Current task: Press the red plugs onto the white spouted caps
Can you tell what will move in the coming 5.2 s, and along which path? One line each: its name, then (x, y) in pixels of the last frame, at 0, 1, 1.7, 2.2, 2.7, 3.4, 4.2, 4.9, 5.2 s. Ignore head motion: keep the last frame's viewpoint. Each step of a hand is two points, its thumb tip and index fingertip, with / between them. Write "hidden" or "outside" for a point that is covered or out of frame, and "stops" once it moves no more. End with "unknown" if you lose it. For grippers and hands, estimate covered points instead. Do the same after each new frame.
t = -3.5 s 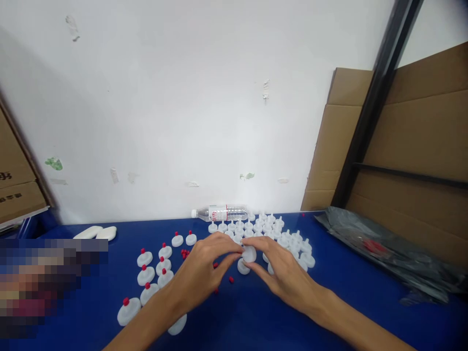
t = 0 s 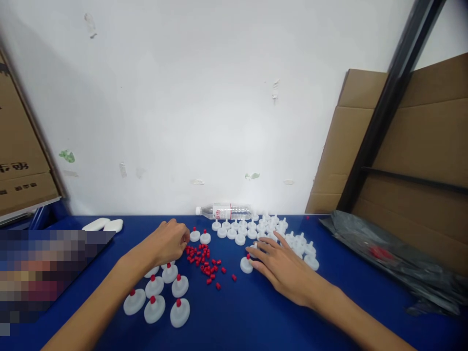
small red plug: hidden (217, 237) hidden hidden (243, 259) hidden hidden hidden hidden
left hand: (183, 242)/(188, 244) (213, 239)/(216, 239) (241, 259)/(246, 262) (238, 255)/(247, 251) (237, 257)/(241, 269) (208, 224)/(208, 229) (182, 234)/(181, 245) (182, 239)/(188, 240) (179, 238)/(187, 240)
right hand: (255, 262)/(245, 252) (255, 260)/(244, 240) (253, 265)/(249, 231) (255, 263)/(248, 238) (255, 269)/(252, 248) (253, 259)/(247, 235) (249, 263)/(243, 245) (248, 272)/(237, 244) (246, 271)/(235, 243)

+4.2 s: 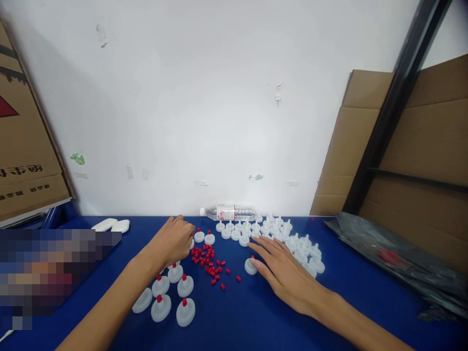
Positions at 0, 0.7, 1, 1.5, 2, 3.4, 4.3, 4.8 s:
white spouted cap: hidden hidden hidden hidden hidden (250, 250) (251, 261) (247, 244)
left hand: (187, 235)/(187, 245) (187, 239)/(193, 241) (184, 238)/(192, 241) (187, 249)/(193, 249) (187, 246)/(190, 250) (231, 242)/(241, 242) (227, 262)/(238, 270) (235, 241)/(242, 243)
right hand: (254, 264)/(247, 246) (253, 273)/(242, 245) (251, 272)/(240, 244) (246, 270)/(237, 245) (248, 264)/(240, 241) (252, 266)/(247, 259) (253, 270)/(249, 269) (256, 264)/(245, 246)

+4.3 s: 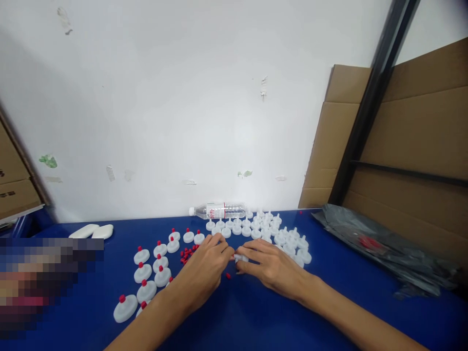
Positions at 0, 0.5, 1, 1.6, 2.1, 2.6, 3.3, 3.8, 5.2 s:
white spouted cap: (241, 258) (236, 242) (185, 238) (185, 241) (186, 241) hidden hidden hidden (172, 246)
white cap with red plug: (241, 263) (241, 263) (241, 263) (241, 263) (241, 263) (241, 263) (241, 263) (232, 251) hidden
small red plug: hidden hidden hidden hidden hidden hidden (205, 237) (205, 237) (233, 252)
left hand: (217, 260)/(228, 268) (223, 239)/(231, 240) (169, 235)/(180, 240) (171, 237)/(182, 240) (178, 233)/(191, 230) (183, 243)/(186, 249) (205, 241)/(205, 243) (205, 237)/(205, 238) (232, 252)/(232, 255)
right hand: (242, 267)/(238, 266) (244, 261)/(233, 244) (247, 257)/(235, 247) (247, 251)/(236, 248) (252, 243)/(249, 232) (253, 241)/(248, 238) (248, 255)/(239, 249) (248, 261)/(235, 261) (251, 261)/(246, 266)

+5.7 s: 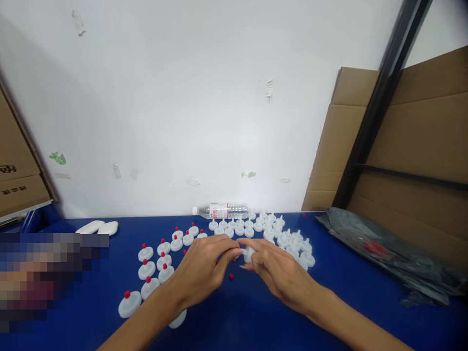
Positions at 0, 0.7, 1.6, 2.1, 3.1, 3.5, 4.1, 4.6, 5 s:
white spouted cap: (248, 254) (166, 234) hidden hidden (165, 236) stops
white spouted cap: hidden hidden hidden hidden (255, 248) (252, 255) (252, 255) (249, 261) (251, 262)
small red plug: hidden hidden hidden hidden hidden (238, 249) (241, 254) (240, 258) (241, 259)
left hand: (238, 249)/(241, 262) (162, 226)/(163, 232) (185, 249)/(187, 251) (188, 240)/(193, 240) (216, 238)/(220, 241) (234, 246)/(243, 250) (238, 254)/(243, 258) (232, 259)/(233, 275) (230, 263)/(237, 277)
right hand: (253, 264)/(250, 270) (241, 263)/(238, 256) (242, 269)/(235, 259) (253, 250)/(252, 241) (253, 253)/(242, 239) (247, 263)/(240, 238) (247, 266)/(241, 245) (245, 271)/(236, 256) (245, 271)/(245, 249)

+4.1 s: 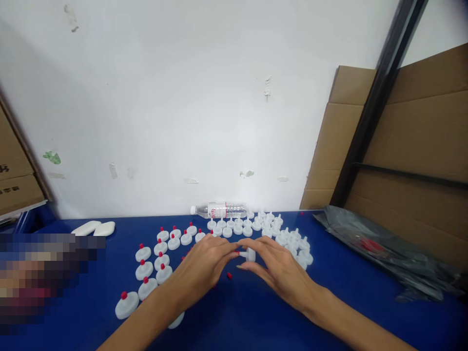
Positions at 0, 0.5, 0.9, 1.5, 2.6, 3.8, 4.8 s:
white spouted cap: (249, 254) (247, 260) (249, 261) (244, 258) hidden hidden (174, 253)
small red plug: (238, 253) (237, 257) (239, 258) hidden hidden hidden (174, 245)
left hand: (236, 253)/(241, 258) (230, 258)/(230, 274) (228, 262)/(234, 276) (236, 252)/(237, 269) (174, 244)/(176, 253) (192, 239)/(192, 245) (229, 246)/(236, 251)
right hand: (245, 266)/(238, 245) (243, 270)/(234, 255) (242, 270)/(243, 248) (241, 267)/(238, 248) (248, 251)/(239, 252) (245, 255)/(241, 255) (250, 257)/(231, 259)

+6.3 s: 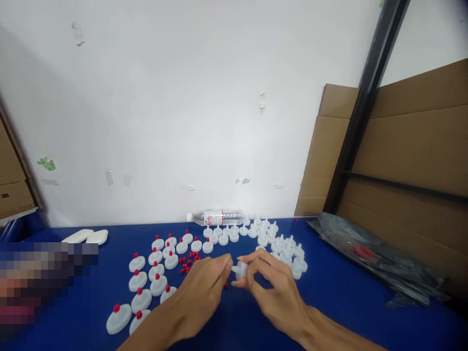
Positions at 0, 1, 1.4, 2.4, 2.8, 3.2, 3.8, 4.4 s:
white spouted cap: (240, 270) hidden hidden hidden hidden (203, 233) stops
white spouted cap: hidden hidden hidden (215, 237) (239, 253) (245, 254) stops
small red plug: hidden hidden hidden hidden (228, 283) (225, 284) (236, 253) (235, 255)
left hand: (229, 261)/(223, 287) (204, 243)/(208, 246) (199, 233)/(202, 238) (214, 231)/(216, 232) (237, 244)/(237, 250) (227, 278)/(228, 272) (234, 253)/(237, 252) (235, 253)/(236, 262)
right hand: (246, 273)/(247, 287) (243, 268)/(234, 267) (245, 268)/(236, 268) (244, 268)/(237, 269) (236, 268)/(238, 237) (242, 260)/(239, 248) (241, 261)/(239, 247) (242, 266)/(237, 245)

